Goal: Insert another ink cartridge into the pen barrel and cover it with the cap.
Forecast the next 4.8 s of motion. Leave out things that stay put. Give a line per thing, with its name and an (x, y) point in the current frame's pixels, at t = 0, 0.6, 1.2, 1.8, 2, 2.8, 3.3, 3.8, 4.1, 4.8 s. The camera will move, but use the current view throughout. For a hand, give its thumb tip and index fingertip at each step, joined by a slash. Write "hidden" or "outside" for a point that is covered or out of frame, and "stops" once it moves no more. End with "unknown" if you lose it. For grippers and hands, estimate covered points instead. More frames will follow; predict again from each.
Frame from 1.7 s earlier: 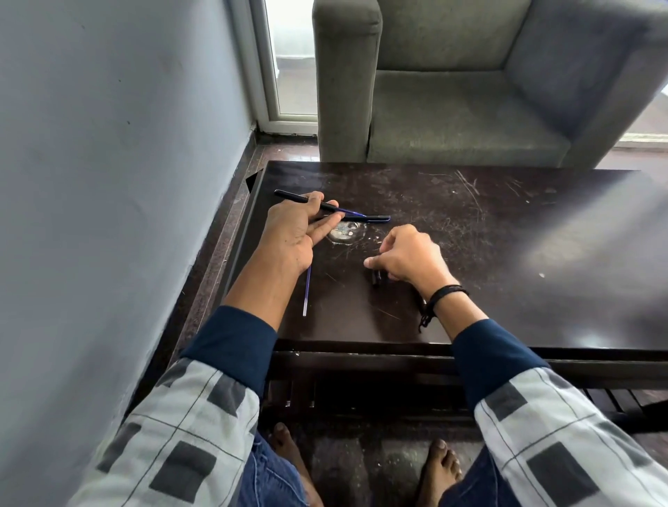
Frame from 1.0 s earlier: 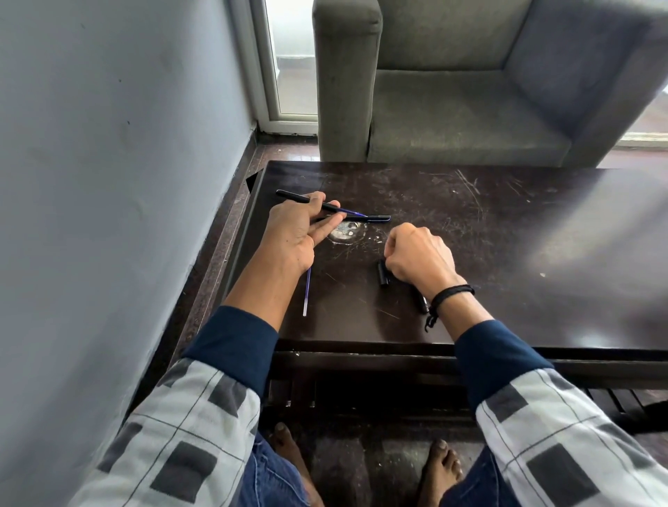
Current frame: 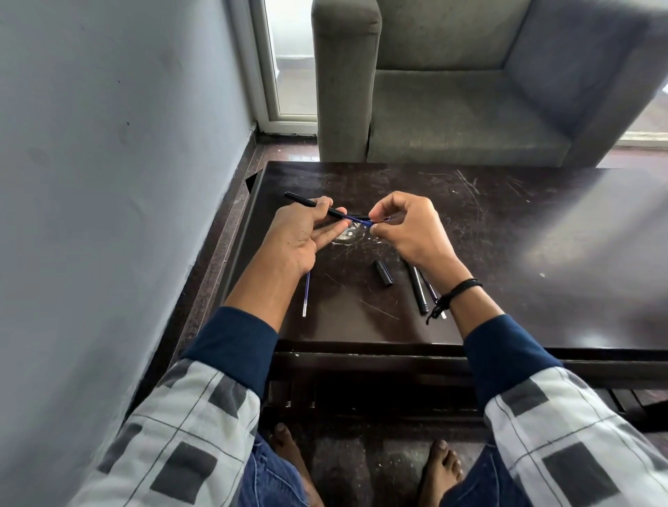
blue pen tip section: (372, 224) (360, 220) stops
right hand: (376, 232)/(373, 222) (363, 229)/(369, 218) (363, 226)/(366, 220) (362, 227)/(366, 222) (361, 224)/(365, 222) (363, 216)/(366, 226) (360, 223)/(367, 225) (364, 216)/(367, 230) (361, 220)/(366, 228) (359, 217)/(364, 227)

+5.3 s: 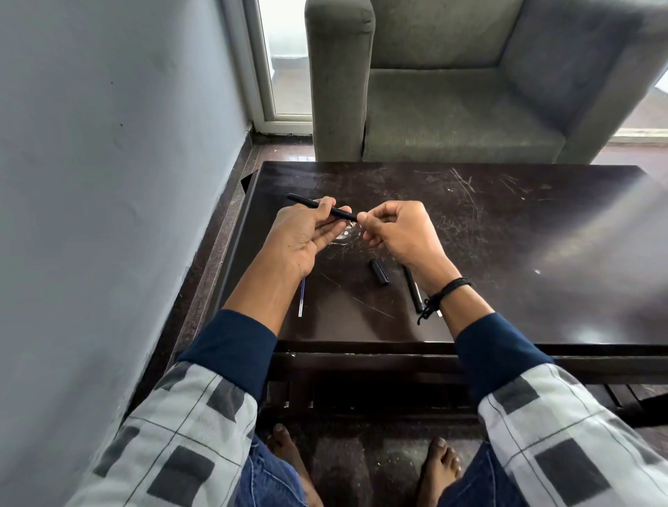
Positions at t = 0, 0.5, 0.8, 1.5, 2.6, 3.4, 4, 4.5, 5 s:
black pen barrel: (317, 205) (318, 205) (318, 206) (322, 202) (313, 201) (328, 208) (340, 213) (339, 216) (346, 204)
black pen cap: (379, 272) (379, 272) (379, 272) (379, 272) (386, 216) (370, 218) (374, 217) (372, 219) (382, 206)
right hand: (359, 212)/(364, 227) (357, 216)/(362, 230) (357, 219)/(362, 229) (363, 216)/(366, 236) (391, 207)/(394, 210) (377, 215)/(380, 217) (384, 212)/(403, 217) (383, 216)/(405, 220) (392, 198)/(413, 206)

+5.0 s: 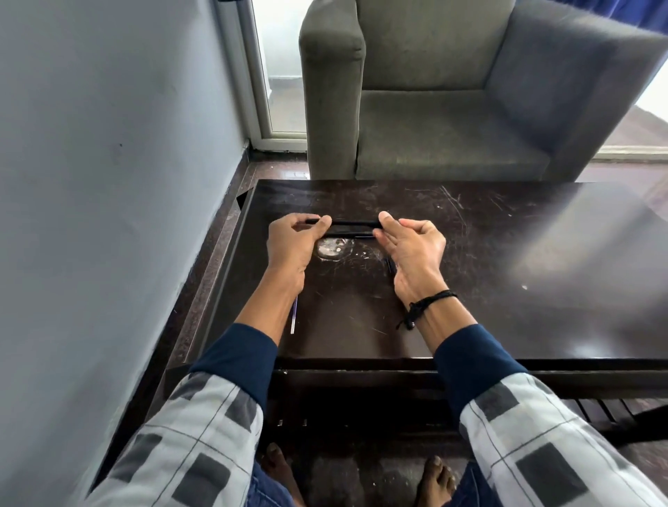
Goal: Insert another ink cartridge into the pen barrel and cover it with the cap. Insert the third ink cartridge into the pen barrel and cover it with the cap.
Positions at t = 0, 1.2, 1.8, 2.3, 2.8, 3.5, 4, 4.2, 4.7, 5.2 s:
black pen barrel: (404, 301) (404, 301) (404, 301) (394, 309) (381, 297) (353, 270) (362, 275) (376, 283) (388, 281) (365, 265)
black pen cap: (390, 267) (390, 267) (378, 270) (366, 272) (349, 273) (339, 263) (334, 263) (325, 258) (339, 286) (337, 287)
blue pen tip section: hidden hidden hidden hidden hidden hidden hidden (354, 272) (380, 237) (396, 244)
left hand: (331, 219)/(322, 220) (312, 236)/(307, 231) (303, 239)/(300, 233) (315, 249)/(313, 243) (346, 265)/(341, 267) (335, 260)/(336, 260) (328, 257)/(329, 258) (313, 250)/(319, 253) (338, 270)/(332, 259) (366, 240)/(359, 261)
right hand: (381, 217)/(402, 225) (372, 233)/(377, 233) (387, 270)/(393, 262) (379, 286)/(369, 274) (357, 287)/(354, 276) (349, 268)/(356, 280) (342, 267)/(365, 289) (359, 275)/(364, 292) (375, 247)/(369, 255) (382, 250)/(384, 245)

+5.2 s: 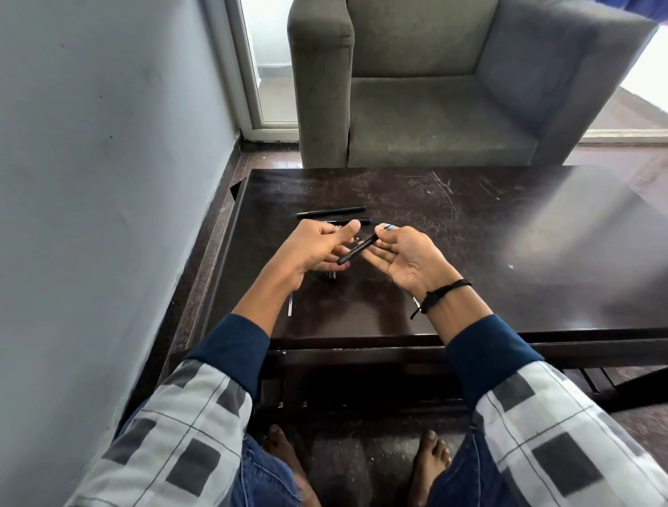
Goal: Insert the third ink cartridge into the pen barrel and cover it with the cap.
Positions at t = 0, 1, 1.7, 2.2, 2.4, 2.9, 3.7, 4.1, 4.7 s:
black pen barrel: (358, 249) (330, 210) (324, 208) (319, 209) stops
blue pen tip section: (387, 228) (362, 242) (359, 236) (353, 231) (356, 234) (351, 229) (348, 227) stops
left hand: (358, 224)/(352, 245) (322, 195)/(326, 195) (331, 215)/(329, 205) (330, 215)/(326, 212) stops
right hand: (373, 234)/(376, 229) (357, 233)/(351, 234) (355, 228)/(352, 234) (352, 231)/(352, 235) (357, 221)/(351, 229) (353, 221)/(353, 226) (350, 231)/(352, 231) (351, 228)/(353, 231) (347, 223)/(350, 226)

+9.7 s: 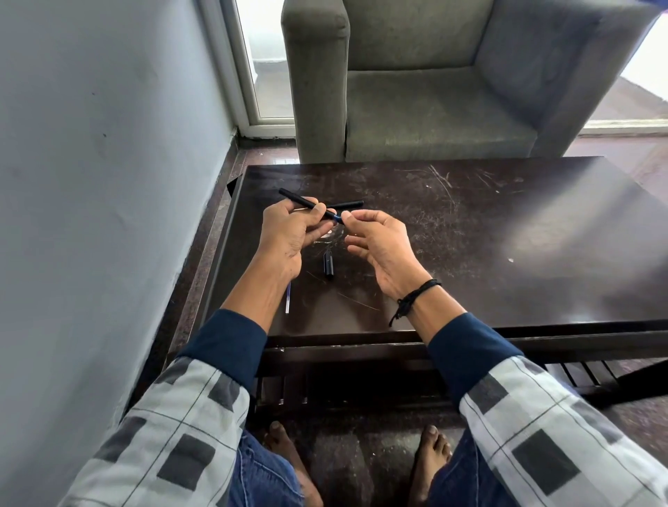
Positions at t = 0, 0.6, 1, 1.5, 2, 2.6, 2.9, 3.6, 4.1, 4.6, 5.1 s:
black pen barrel: (307, 204) (307, 204) (304, 204) (298, 203) (278, 196) (278, 197) (285, 200) (283, 204) (279, 199) (276, 195) (270, 190)
blue pen tip section: (338, 218) (339, 221) (338, 221) (345, 224) (369, 225) (352, 268) (359, 267) (359, 267) (359, 267) (359, 267) hidden
dark ink cartridge with white end: hidden hidden hidden (331, 218) (328, 206) (326, 201) (333, 206) (363, 199) (434, 244) (423, 269) (415, 268)
left hand: (322, 211)/(320, 206) (322, 212)/(321, 207) (319, 212)/(318, 206) (313, 211)/(311, 203) (295, 203)/(289, 195) (294, 199)/(285, 193) (301, 203)/(294, 197) (298, 206)/(291, 200) (297, 200)/(292, 196) (294, 198)/(291, 193) (288, 192)/(284, 187)
right hand: (346, 212)/(349, 218) (346, 220)/(344, 226) (345, 226)/(343, 226) (350, 232)/(350, 224) (368, 227)/(364, 221) (359, 265)/(353, 265) (341, 236)/(346, 220) (394, 198)/(395, 197) (417, 220)/(420, 220) (408, 242)/(410, 240) (303, 280)/(288, 274)

